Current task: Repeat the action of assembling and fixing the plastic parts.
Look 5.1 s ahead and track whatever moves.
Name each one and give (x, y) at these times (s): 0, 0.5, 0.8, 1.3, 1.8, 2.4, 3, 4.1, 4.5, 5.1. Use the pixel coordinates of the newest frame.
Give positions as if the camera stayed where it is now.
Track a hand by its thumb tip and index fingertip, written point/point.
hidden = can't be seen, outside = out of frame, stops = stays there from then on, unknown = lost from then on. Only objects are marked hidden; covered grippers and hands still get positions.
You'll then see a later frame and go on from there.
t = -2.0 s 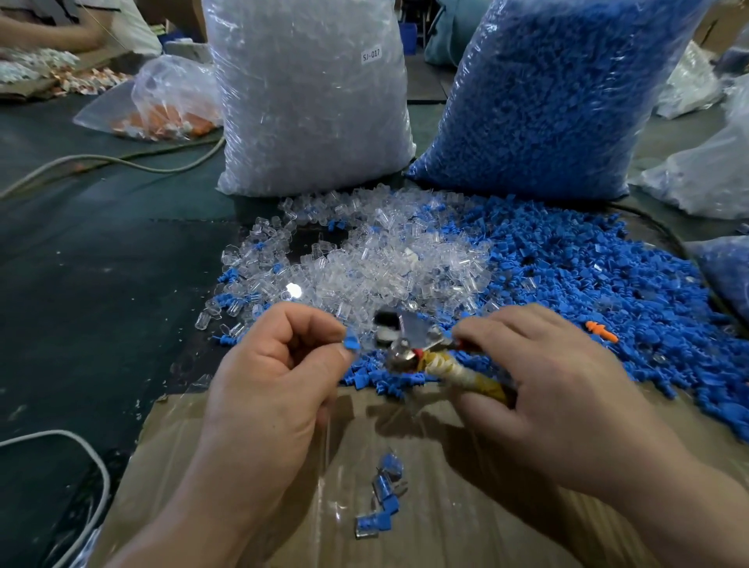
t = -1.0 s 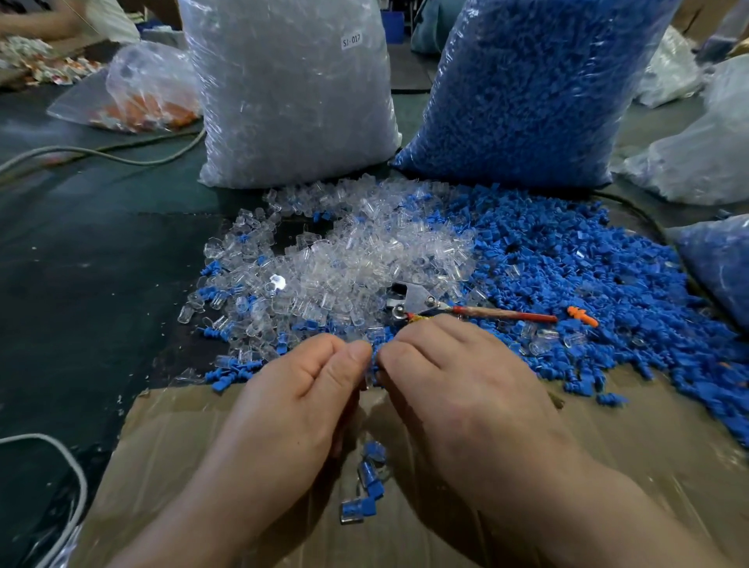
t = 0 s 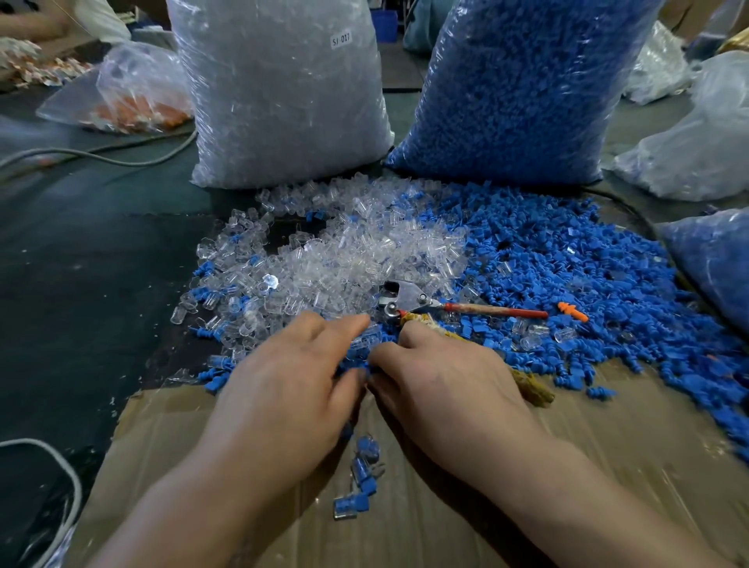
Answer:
blue and clear plastic part: (348, 430) (348, 431) (342, 423) hidden hidden (374, 393) (357, 433) stops
small blue plastic part: hidden hidden hidden hidden hidden (385, 346) (354, 391) (361, 348) (366, 348) (350, 337)
left hand: (369, 363)/(374, 302) (363, 358)/(369, 323) (360, 356)/(353, 349) (338, 327)/(330, 325) (345, 348)/(343, 330) (360, 353)/(362, 347) (334, 344)/(339, 329) (350, 340)/(352, 333) (359, 353)/(375, 348) (351, 357)/(348, 336)
right hand: (363, 371)/(375, 365) (366, 379)/(389, 381) (375, 359)/(386, 356) (390, 342)/(393, 344) (384, 348)/(380, 341) (384, 340)/(381, 328) (356, 396)/(342, 384) (374, 356)/(360, 347) (371, 357)/(362, 346) (434, 347)/(450, 276)

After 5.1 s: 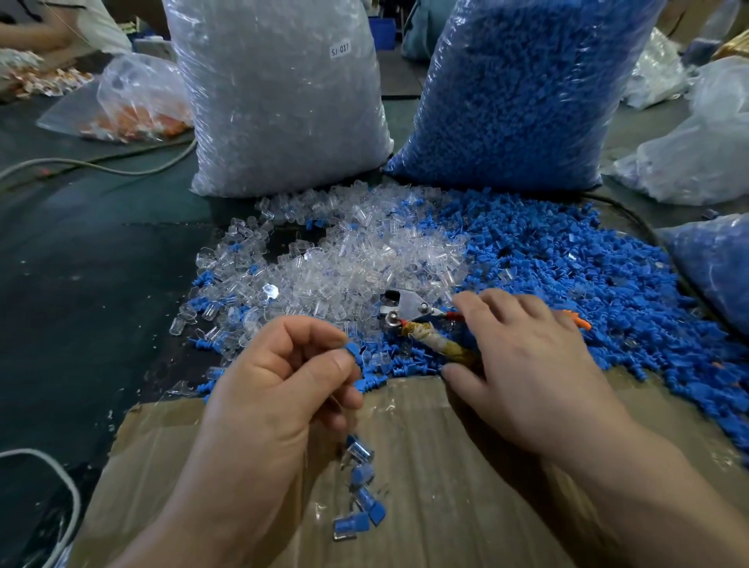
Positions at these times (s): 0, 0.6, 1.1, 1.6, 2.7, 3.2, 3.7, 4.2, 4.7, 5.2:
pliers with red and yellow handles: (441, 333) (443, 301) (425, 361) (423, 366) (457, 318) stops
small blue plastic part: (352, 350) (338, 343) (336, 337) (341, 343) (382, 355) (396, 384) (349, 439) (360, 451) stops
left hand: (353, 371)/(350, 349) (336, 359)/(337, 339) (337, 353)/(327, 331) (335, 354)/(335, 338) (366, 347)/(372, 349) (390, 400)/(396, 383) (344, 428)/(360, 415) (363, 397)/(351, 397) (369, 368)/(360, 330) (363, 358)/(361, 355)
right hand: (437, 357)/(452, 284) (448, 331)/(456, 281) (436, 389)/(416, 324) (418, 395)/(411, 355) (396, 353)/(410, 366) (397, 375)/(411, 424) (482, 478)/(500, 432) (467, 435)/(479, 449) (366, 351)/(362, 352) (363, 367)/(371, 355)

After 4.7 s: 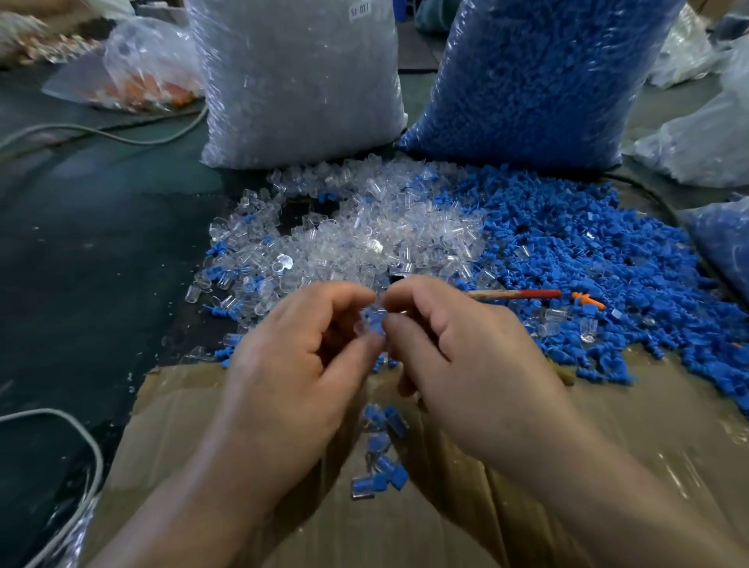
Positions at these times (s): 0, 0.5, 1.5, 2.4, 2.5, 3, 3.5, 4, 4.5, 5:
pliers with red and yellow handles: (480, 294) (480, 294) (480, 294) (480, 294) (480, 294) (480, 294) (480, 294) (450, 311) (488, 240) (445, 319)
small blue plastic part: hidden hidden hidden (392, 331) (388, 330) (387, 331) (378, 328) (371, 325) (371, 317) (354, 307)
left hand: (386, 337)/(378, 298) (380, 326)/(376, 325) (327, 339)/(361, 322) (381, 338)/(382, 332) (384, 336)/(381, 330) (386, 337)/(381, 328) (412, 354)/(386, 336) (379, 341)/(376, 326) (371, 339)/(371, 312) (347, 320)/(348, 299)
right hand: (384, 319)/(380, 320) (377, 338)/(385, 327) (441, 396)/(416, 389) (397, 324)/(387, 313) (399, 328)/(384, 311) (400, 323)/(385, 309) (390, 341)/(376, 330) (449, 339)/(461, 271) (478, 271)/(489, 257) (459, 348)/(446, 295)

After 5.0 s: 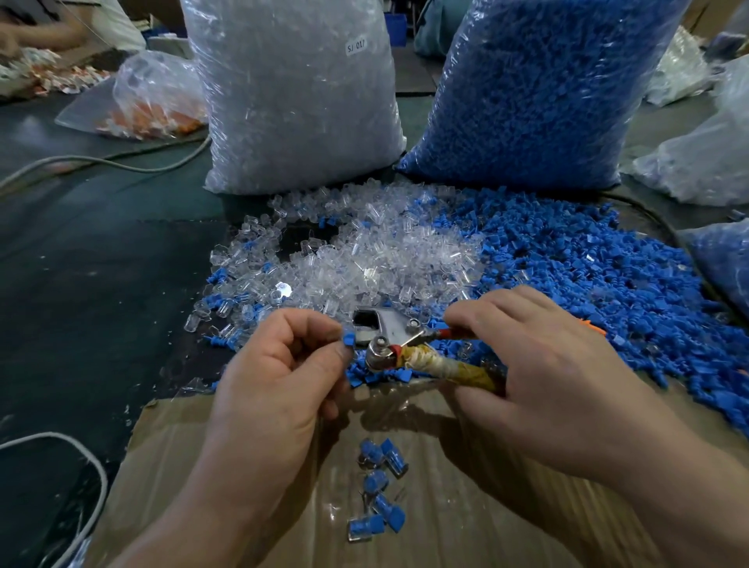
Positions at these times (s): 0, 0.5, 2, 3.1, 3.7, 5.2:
pliers with red and yellow handles: (438, 355) (440, 363) (447, 341) stops
small blue plastic part: (349, 338) (355, 350) (394, 380) (364, 446) stops
left hand: (341, 353)/(341, 333) (348, 364)/(349, 342) (394, 380)/(394, 385) (349, 370)/(318, 340) (348, 369)/(338, 330) (371, 359)/(366, 347)
right hand: (453, 384)/(441, 326) (451, 398)/(428, 348) (390, 393)/(415, 425) (505, 379)/(541, 372) (463, 386)/(469, 395) (410, 353)/(394, 351)

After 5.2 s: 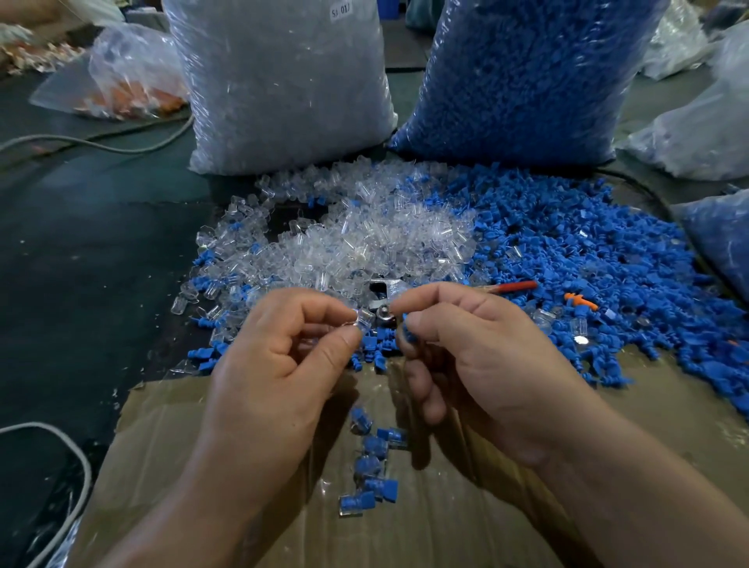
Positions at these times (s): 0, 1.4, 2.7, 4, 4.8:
pliers with red and yellow handles: (445, 289) (445, 289) (425, 322) (447, 297) (447, 297)
small blue plastic part: (407, 328) (339, 330) (337, 309) (379, 336) (409, 409)
left hand: (362, 331)/(357, 319) (333, 343)/(335, 331) (327, 326)/(331, 310) (370, 339)/(376, 328) (334, 343)/(318, 327)
right hand: (402, 326)/(385, 323) (414, 335)/(414, 257) (444, 357)/(420, 299) (376, 351)/(395, 358) (419, 384)/(443, 399)

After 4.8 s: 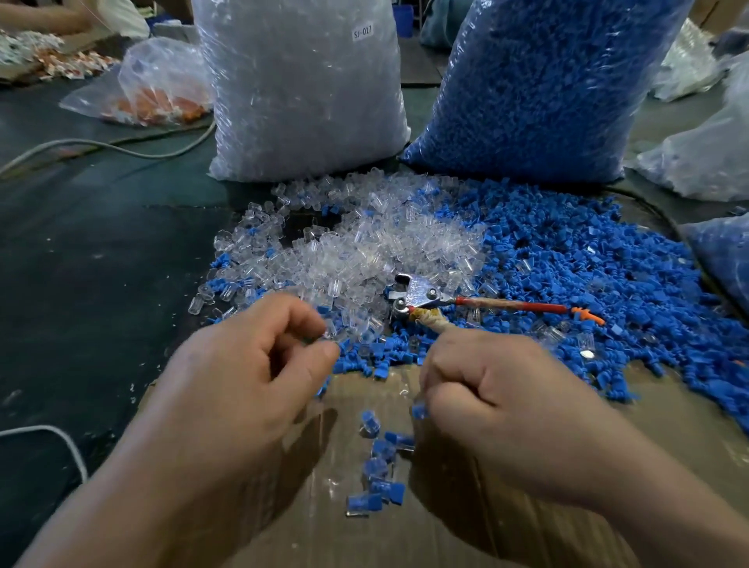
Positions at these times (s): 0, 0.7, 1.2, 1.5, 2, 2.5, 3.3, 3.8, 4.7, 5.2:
pliers with red and yellow handles: (451, 314) (451, 314) (451, 314) (451, 314) (451, 314) (451, 314) (451, 314) (451, 314) (448, 311) (464, 279)
small blue plastic part: hidden hidden hidden (414, 329) (404, 324) (392, 344) (405, 318) (386, 334) (365, 325) (359, 315)
clear plastic cap: hidden hidden hidden hidden hidden hidden (364, 329) (381, 331) (363, 334) (358, 323)
left hand: (350, 345)/(334, 330) (347, 391)/(341, 383) (373, 356)/(395, 346) (359, 324)/(355, 276) (357, 353)/(368, 316) (350, 326)/(352, 319) (395, 334)/(377, 297) (392, 359)/(395, 314) (370, 345)/(369, 324) (357, 333)/(362, 314)
right hand: (429, 387)/(450, 404) (315, 441)/(336, 416) (366, 388)/(349, 331) (401, 337)/(398, 320) (400, 331)/(390, 308) (382, 355)/(371, 328) (409, 329)/(399, 317) (393, 342)/(379, 334) (447, 341)/(462, 275) (465, 312)/(462, 276)

